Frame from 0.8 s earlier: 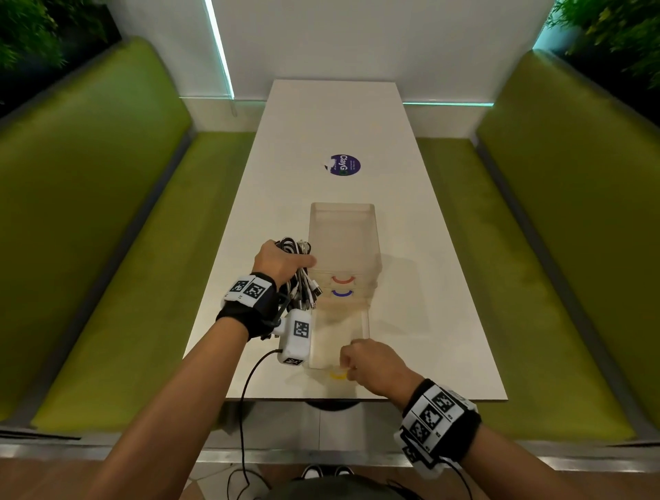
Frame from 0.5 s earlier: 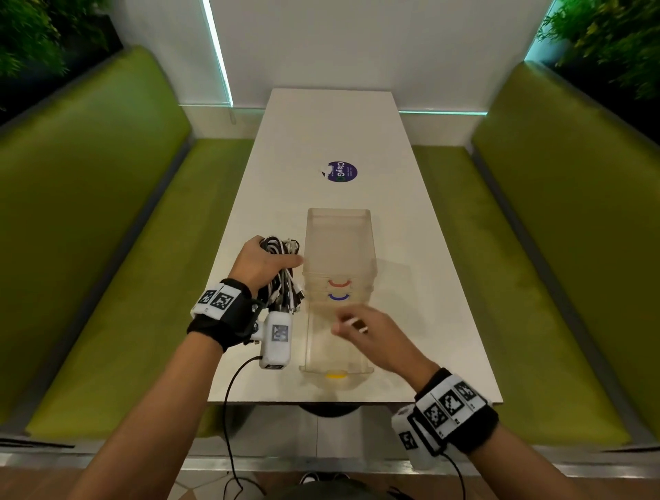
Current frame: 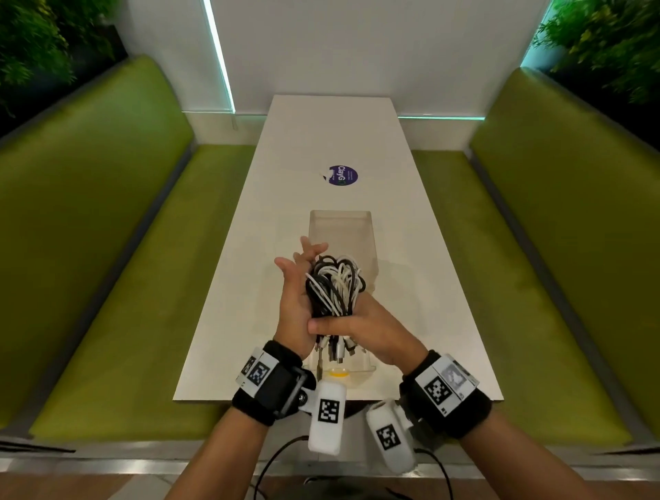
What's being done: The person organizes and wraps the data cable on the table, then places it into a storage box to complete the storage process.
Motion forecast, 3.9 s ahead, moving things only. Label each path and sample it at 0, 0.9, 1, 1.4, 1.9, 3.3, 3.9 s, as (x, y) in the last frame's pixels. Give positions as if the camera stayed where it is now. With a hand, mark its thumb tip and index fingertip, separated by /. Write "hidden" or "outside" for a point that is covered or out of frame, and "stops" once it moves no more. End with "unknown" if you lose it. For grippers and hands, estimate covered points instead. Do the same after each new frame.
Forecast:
bundle of black and white cables: (334, 294) (331, 316) (332, 313) (332, 307) (334, 312) (337, 320) (339, 315)
translucent plastic storage box: (343, 245) (343, 245) (343, 245) (336, 245) (325, 241) stops
clear drawer with yellow handle: (344, 348) (344, 348) (344, 348) (344, 348) (338, 326) (342, 321) (343, 315)
left hand: (302, 258)/(333, 247) (314, 276)/(344, 251) (314, 274)/(345, 251) stops
right hand: (310, 324)/(306, 285) (348, 337)/(353, 336) (350, 341)/(357, 340) (338, 314)/(346, 310) (315, 325)/(355, 292) (324, 363)/(321, 319) (342, 354)/(331, 341)

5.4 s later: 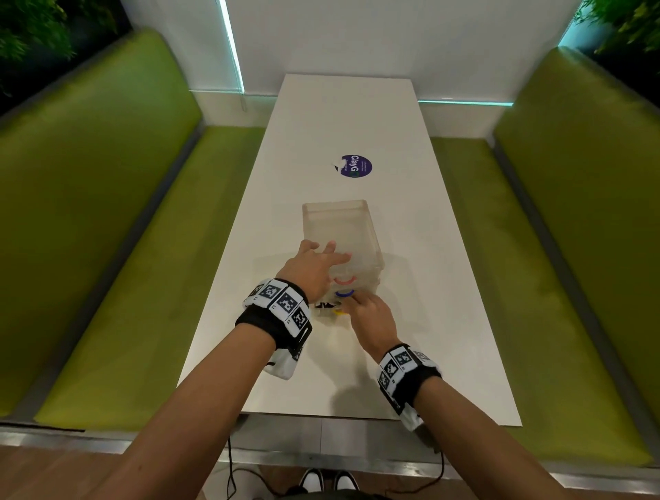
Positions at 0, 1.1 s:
left hand: (322, 273)/(347, 251) (318, 297)/(331, 254)
right hand: (350, 329)/(345, 315) (409, 283)/(394, 242)

